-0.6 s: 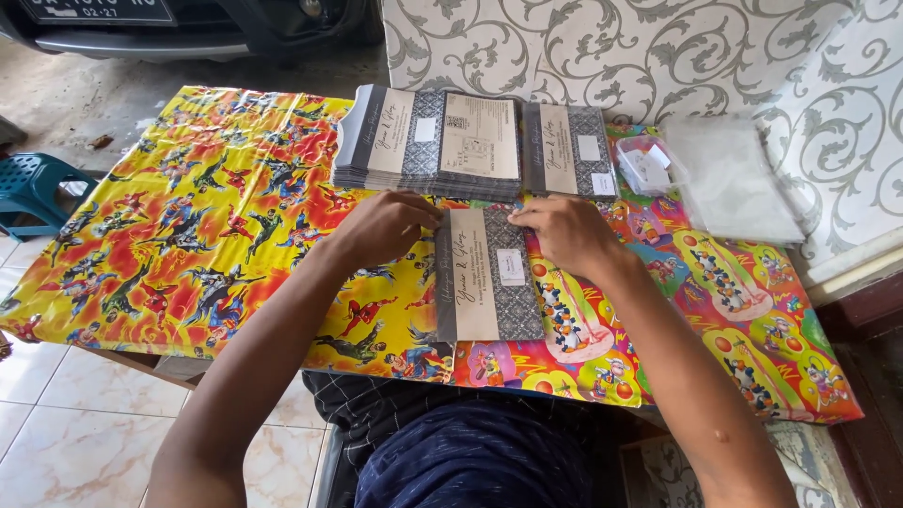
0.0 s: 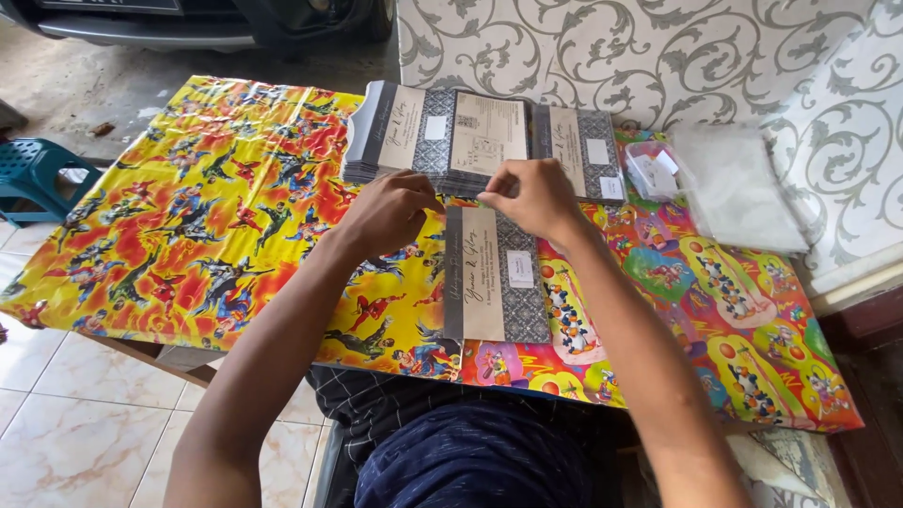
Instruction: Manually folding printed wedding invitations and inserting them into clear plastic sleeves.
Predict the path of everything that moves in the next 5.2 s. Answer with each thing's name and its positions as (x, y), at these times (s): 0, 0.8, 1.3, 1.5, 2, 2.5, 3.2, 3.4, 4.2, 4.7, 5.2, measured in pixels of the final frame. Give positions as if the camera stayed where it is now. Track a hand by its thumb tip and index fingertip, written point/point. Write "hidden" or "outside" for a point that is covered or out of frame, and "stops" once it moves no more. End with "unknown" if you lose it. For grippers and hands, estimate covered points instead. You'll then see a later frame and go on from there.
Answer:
left hand: (425, 208)/(442, 209) (431, 217)/(448, 215) (434, 218)/(449, 216) (433, 217)/(447, 217) (437, 219)/(454, 217) (438, 220)/(456, 217) (437, 220)/(451, 219) (441, 222)/(452, 220) (460, 240)/(458, 215) stops
right hand: (485, 201)/(488, 196) (455, 211)/(461, 207) (455, 214)/(465, 210) (463, 210)/(472, 208) (470, 213)/(483, 210) (479, 208)/(498, 211) (525, 212)/(548, 213) (534, 212)/(552, 210) (527, 215)/(538, 215) (511, 216)/(521, 215) (529, 218)/(538, 214)

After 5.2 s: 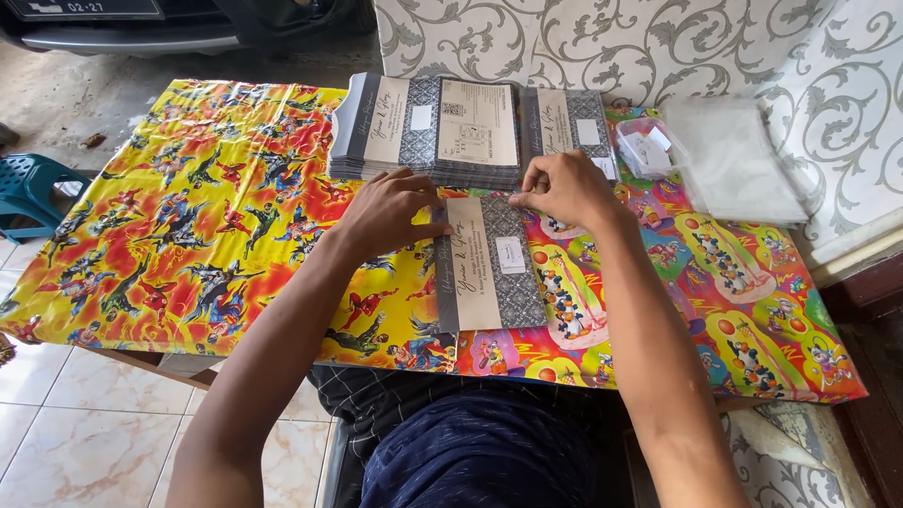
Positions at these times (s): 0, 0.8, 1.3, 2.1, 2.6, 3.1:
left hand: (449, 231)/(445, 204) (451, 229)/(445, 205) (421, 208)/(433, 204) stops
right hand: (520, 203)/(529, 198) (470, 189)/(502, 186) (442, 195)/(476, 192) (440, 197)/(478, 194) (448, 202)/(487, 197) (460, 198)/(502, 192)

